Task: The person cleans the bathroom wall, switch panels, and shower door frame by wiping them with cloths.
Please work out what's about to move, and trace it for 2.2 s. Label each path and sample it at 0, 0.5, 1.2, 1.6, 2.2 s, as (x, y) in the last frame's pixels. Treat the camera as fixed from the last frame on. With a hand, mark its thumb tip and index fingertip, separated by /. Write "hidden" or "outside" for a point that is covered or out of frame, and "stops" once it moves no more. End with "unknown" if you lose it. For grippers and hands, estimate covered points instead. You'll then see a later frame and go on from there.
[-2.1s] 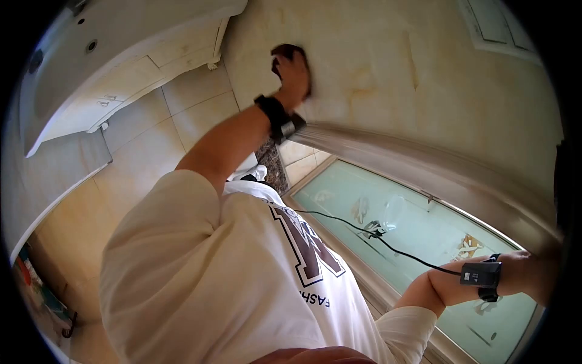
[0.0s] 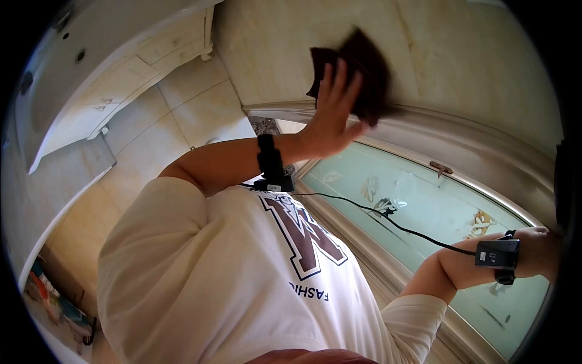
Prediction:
dark brown cloth: (355, 75) (457, 127) (440, 127) (377, 108) (426, 98)
left hand: (358, 112)/(339, 67) (442, 164)/(479, 193) (432, 160)/(454, 172) (379, 143)/(384, 141) (420, 152)/(449, 136)

